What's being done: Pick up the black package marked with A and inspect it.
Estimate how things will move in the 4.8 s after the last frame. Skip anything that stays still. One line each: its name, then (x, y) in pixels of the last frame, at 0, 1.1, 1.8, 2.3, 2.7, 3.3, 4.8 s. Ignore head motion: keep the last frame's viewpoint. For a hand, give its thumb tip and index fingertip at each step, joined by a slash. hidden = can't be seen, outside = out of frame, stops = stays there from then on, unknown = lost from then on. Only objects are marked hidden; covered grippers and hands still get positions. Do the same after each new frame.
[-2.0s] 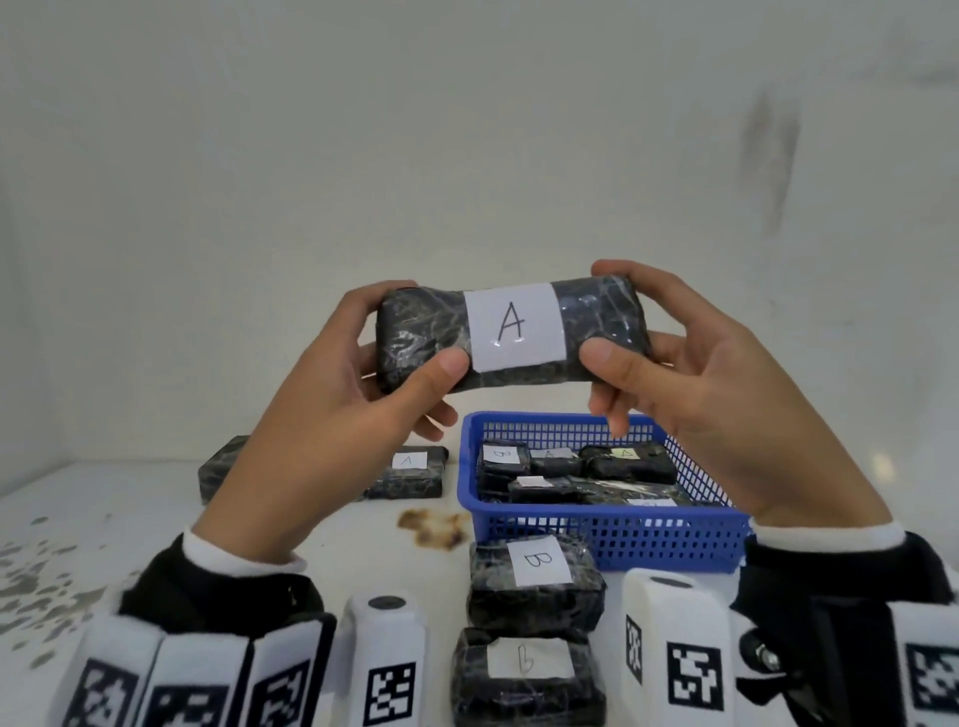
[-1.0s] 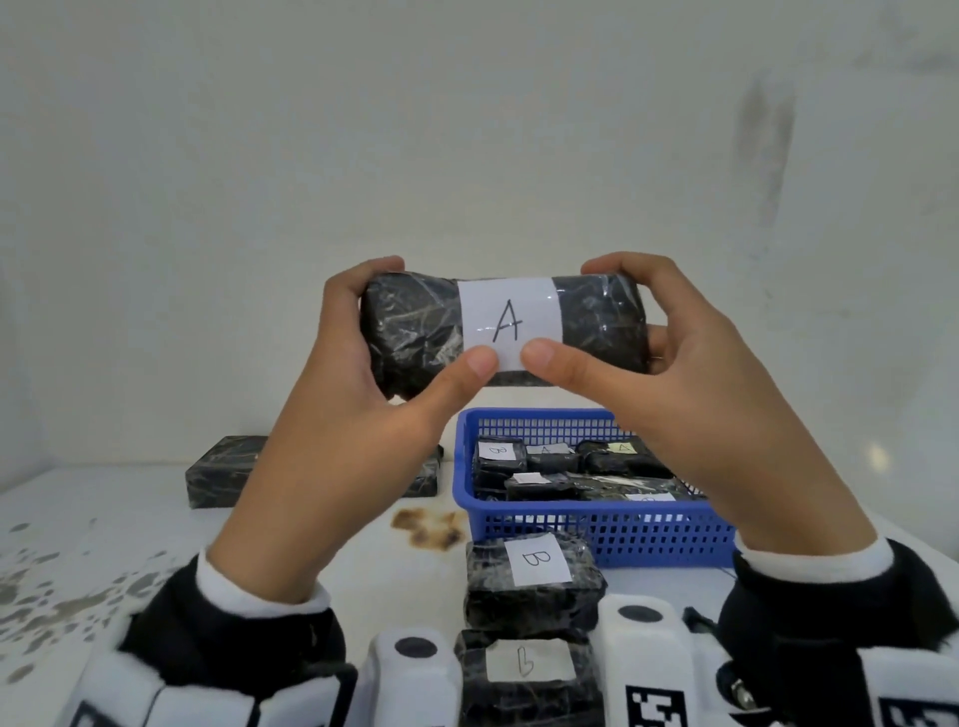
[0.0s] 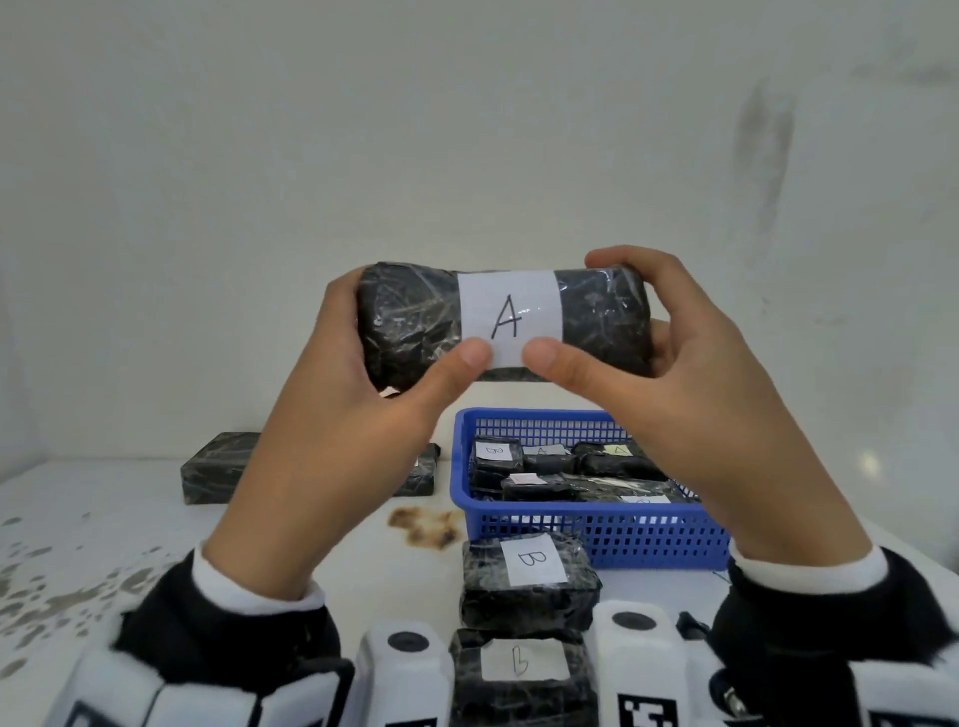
left hand: (487, 340)/(433, 271) (487, 304)/(441, 312) (466, 310)/(437, 287) (400, 277)/(430, 306) (465, 318)/(422, 300) (464, 308)/(418, 307) (387, 296)/(414, 298)
right hand: (534, 346)/(574, 247) (563, 305)/(576, 270) (560, 304)/(576, 249) (592, 283)/(557, 293) (542, 304)/(543, 301) (519, 332)/(543, 293) (596, 291)/(584, 266)

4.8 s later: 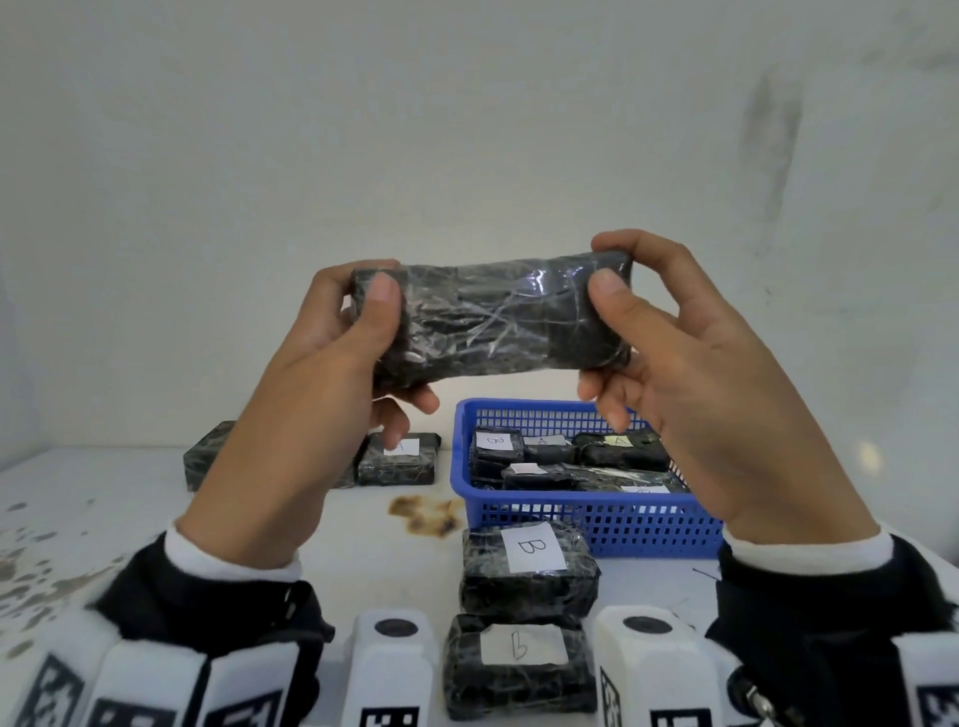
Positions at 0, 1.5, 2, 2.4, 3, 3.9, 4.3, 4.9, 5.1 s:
long black package marked A: (493, 318) (499, 310) (496, 297) (500, 305) (500, 315) (474, 295) (479, 302) (488, 322) (484, 321)
left hand: (389, 281)/(415, 284) (459, 274)/(411, 284) (372, 250)/(439, 283) (404, 269)/(444, 300) (462, 295)/(441, 304) (451, 351)/(388, 217) (397, 291)/(411, 278) (376, 249)/(418, 294) (390, 256)/(416, 293)
right hand: (599, 277)/(587, 253) (576, 279)/(593, 231) (604, 241)/(575, 258) (589, 255)/(574, 276) (548, 283)/(561, 284) (529, 308)/(571, 230) (569, 294)/(570, 242) (588, 251)/(580, 260) (584, 266)/(574, 249)

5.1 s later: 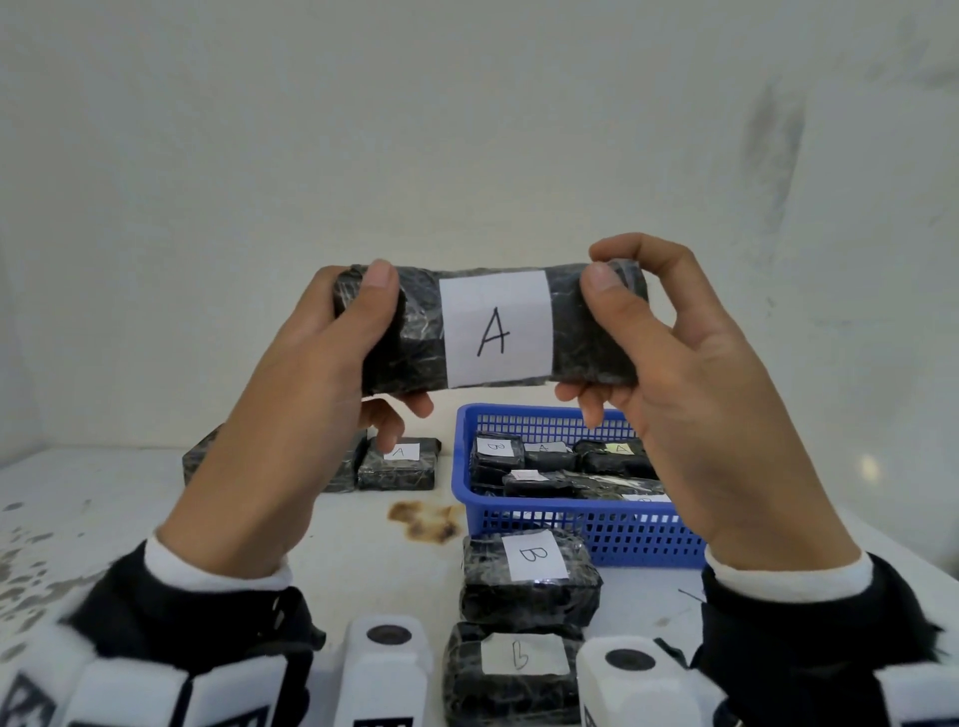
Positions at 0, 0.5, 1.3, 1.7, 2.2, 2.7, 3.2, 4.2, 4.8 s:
long black package marked A: (493, 328) (492, 315) (495, 317) (490, 308) (486, 330) (489, 338) (524, 318) (514, 366) (507, 335)
left hand: (400, 262)/(424, 298) (502, 316)/(425, 288) (454, 310)/(418, 276) (417, 258)/(402, 271) (418, 265)/(409, 283) (475, 293)/(411, 295) (495, 308)/(432, 271) (515, 332)/(494, 267) (498, 310)/(509, 292)
right hand: (594, 275)/(583, 257) (535, 350)/(582, 232) (549, 295)/(549, 287) (571, 269)/(550, 280) (545, 288)/(531, 314) (517, 323)/(534, 315) (572, 290)/(570, 322) (551, 336)/(527, 267) (529, 335)/(510, 302)

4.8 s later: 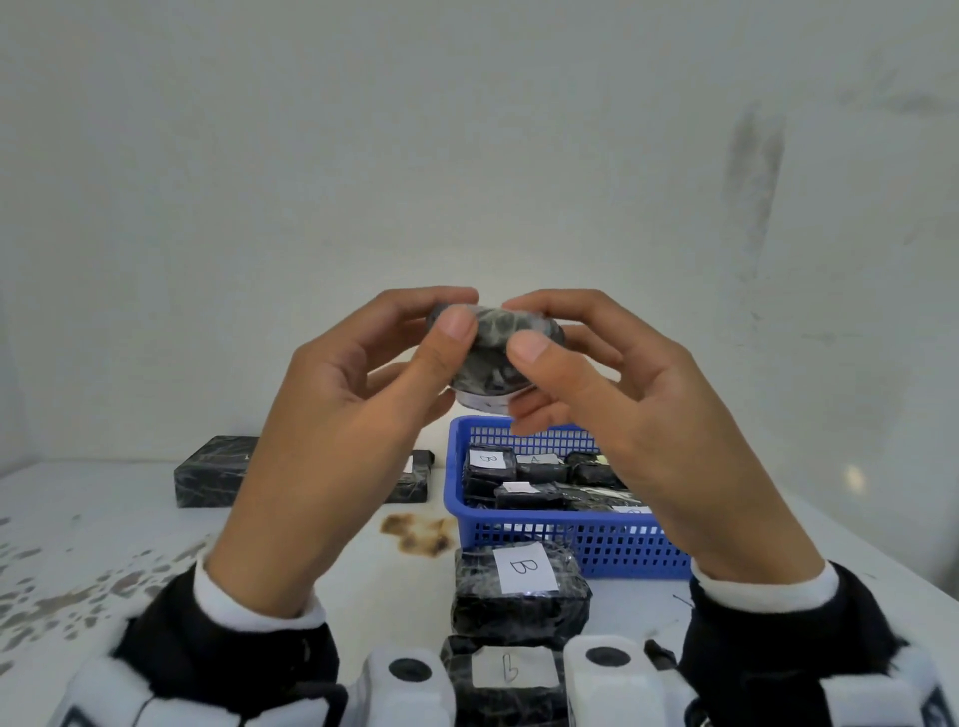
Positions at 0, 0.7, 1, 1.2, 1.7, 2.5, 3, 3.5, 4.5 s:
long black package marked A: (493, 355) (481, 375) (485, 365) (487, 348) (487, 364) (493, 382) (496, 392) (490, 389) (487, 361)
left hand: (483, 333)/(495, 314) (480, 356)/(471, 349) (468, 365)/(447, 294) (461, 365)/(454, 294) (467, 370)/(460, 300) (475, 359)/(477, 308) (480, 349)/(484, 310) (463, 333)/(475, 358) (458, 368)/(461, 332)
right hand: (514, 356)/(496, 323) (474, 392)/(483, 372) (473, 395)/(525, 242) (482, 383)/(555, 234) (500, 350)/(490, 303) (510, 346)/(508, 287) (512, 357)/(506, 303) (502, 341)/(495, 324) (482, 390)/(510, 275)

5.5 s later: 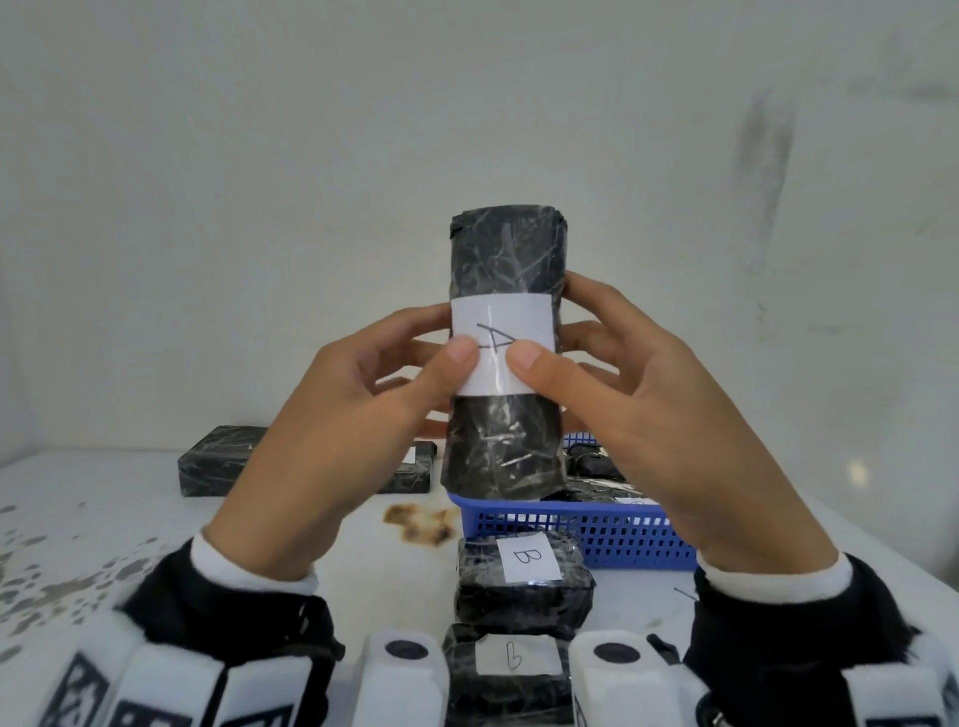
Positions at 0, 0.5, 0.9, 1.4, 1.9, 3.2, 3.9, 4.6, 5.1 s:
long black package marked A: (506, 352) (515, 380) (513, 402) (513, 388) (506, 382) (484, 337) (477, 354) (469, 366) (447, 365)
left hand: (478, 347)/(492, 314) (479, 337)/(494, 329) (489, 340)/(498, 310) (483, 323)/(505, 325) (521, 333)/(512, 329) (484, 350)/(413, 296) (434, 310)/(416, 316) (407, 283)/(401, 312) (416, 410)/(395, 322)
right hand: (517, 346)/(523, 266) (534, 328)/(511, 296) (527, 337)/(512, 309) (543, 325)/(504, 322) (523, 319)/(505, 348) (534, 366)/(564, 274) (587, 303)/(557, 286) (534, 326)/(536, 309) (530, 337)/(534, 318)

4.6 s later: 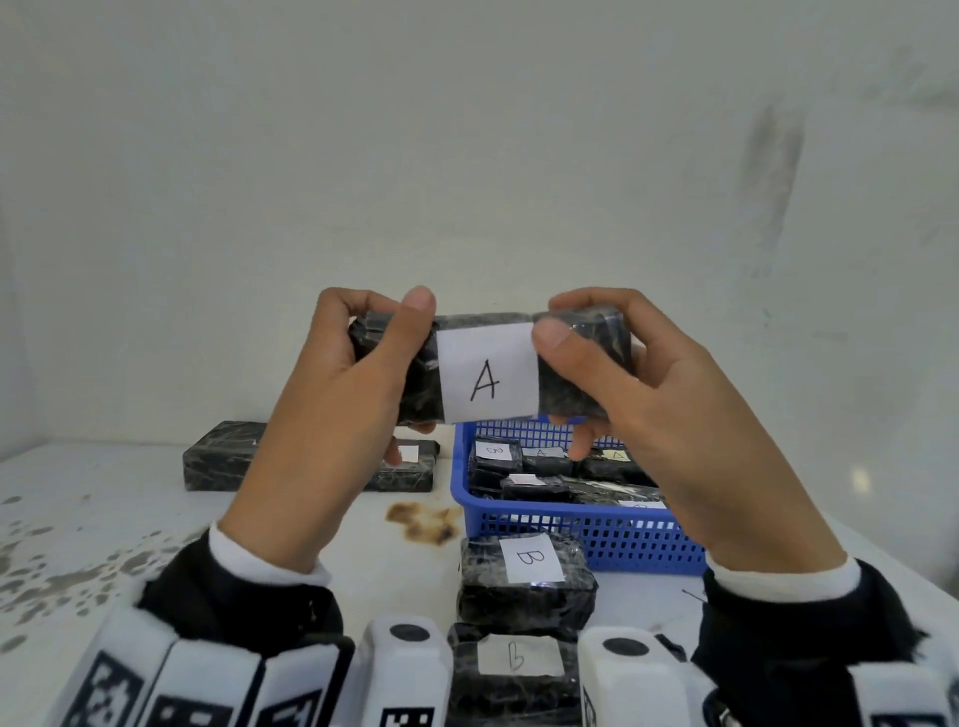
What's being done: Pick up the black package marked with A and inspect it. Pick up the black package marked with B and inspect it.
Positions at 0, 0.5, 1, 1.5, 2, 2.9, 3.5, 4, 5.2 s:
long black package marked A: (489, 366) (463, 365) (367, 488) (387, 491) stops
black package marked B: (515, 673) (515, 673) (515, 673) (519, 660) (517, 647) (488, 356) (519, 352) (509, 354) (504, 335)
left hand: (419, 282)/(412, 311) (425, 409)/(405, 321) (343, 500)/(332, 483) (358, 497)/(326, 475) (368, 429)/(315, 412) (423, 356)/(427, 303) (494, 365)/(454, 289) (472, 325)/(446, 299) (481, 323)/(454, 313)
right hand: (547, 327)/(547, 311) (539, 338)/(543, 319) (541, 557)/(555, 552) (555, 715)/(524, 602) (553, 675)/(534, 601) (562, 372)/(544, 298) (525, 358)/(561, 282) (547, 329)/(554, 282) (539, 338)/(529, 299)

